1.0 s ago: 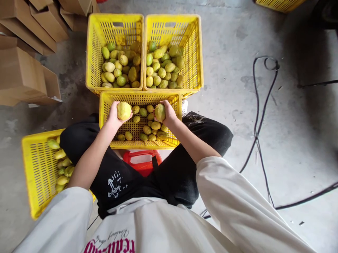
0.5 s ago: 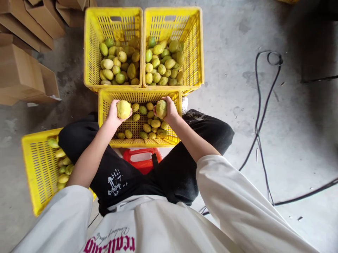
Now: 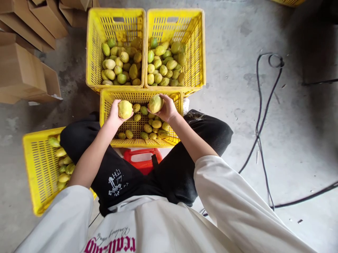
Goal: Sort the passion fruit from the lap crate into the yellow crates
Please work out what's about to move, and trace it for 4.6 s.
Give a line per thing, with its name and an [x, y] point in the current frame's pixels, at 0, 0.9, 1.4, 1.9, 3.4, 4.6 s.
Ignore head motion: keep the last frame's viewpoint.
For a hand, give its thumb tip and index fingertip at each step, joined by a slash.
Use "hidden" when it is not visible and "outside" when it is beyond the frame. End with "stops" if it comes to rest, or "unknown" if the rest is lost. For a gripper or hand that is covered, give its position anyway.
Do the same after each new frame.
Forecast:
right hand: [155, 83]/[157, 96] [152, 90]/[156, 94] [151, 86]/[156, 93] [146, 98]/[157, 96] [150, 92]/[154, 94] [156, 82]/[152, 92]

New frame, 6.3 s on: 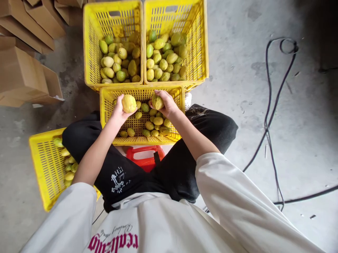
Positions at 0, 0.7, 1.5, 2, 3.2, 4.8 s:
wrinkled yellow-green passion fruit: [157, 101] [155, 101] [153, 99] [153, 103] [153, 101] [164, 49]
left hand: [122, 90]/[126, 96] [125, 92]/[126, 94] [129, 90]/[128, 96] [124, 93]/[128, 94] [120, 96]/[122, 92] [137, 116]/[139, 116]
right hand: [153, 79]/[157, 91] [151, 80]/[151, 90] [152, 78]/[151, 87] [146, 85]/[152, 92] [154, 85]/[153, 92] [153, 92]/[162, 103]

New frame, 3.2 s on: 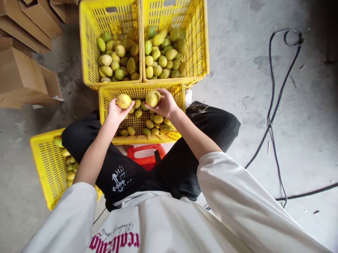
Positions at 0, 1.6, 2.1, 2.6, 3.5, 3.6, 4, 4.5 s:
wrinkled yellow-green passion fruit: [153, 99] [162, 45] stops
dull greenish passion fruit: [131, 131] [131, 131] [131, 131] [131, 131] [131, 131] [131, 131] [136, 131] [138, 123]
left hand: [118, 95]/[121, 91] [137, 114]/[138, 115] [133, 128]/[132, 127] [130, 136]/[129, 129] [135, 137]/[130, 134] [133, 139]/[128, 134] [131, 137]/[131, 134] unknown
right hand: [153, 82]/[152, 89] [152, 90]/[162, 101] [161, 107]/[163, 109] [156, 116]/[158, 116] [150, 123]/[149, 125] unknown

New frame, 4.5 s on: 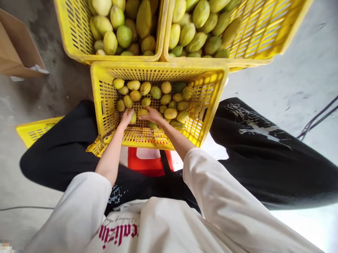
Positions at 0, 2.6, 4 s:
bright yellow-green passion fruit: hidden [125, 134] [126, 126]
dull greenish passion fruit: [143, 114] [171, 121] [174, 115]
right hand: [137, 118]/[141, 110] [171, 88]/[169, 101] [181, 86]/[173, 98]

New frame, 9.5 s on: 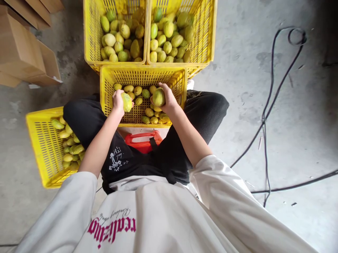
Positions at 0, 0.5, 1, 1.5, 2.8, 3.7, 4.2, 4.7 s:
bright yellow-green passion fruit: hidden [128, 99] [129, 98] [129, 98] [128, 95] stops

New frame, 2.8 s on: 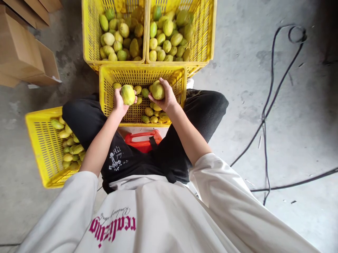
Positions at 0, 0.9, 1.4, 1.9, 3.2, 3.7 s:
left hand: [121, 81]/[129, 81] [115, 78]/[127, 84] [110, 77]/[127, 82] [113, 79]/[127, 82] unknown

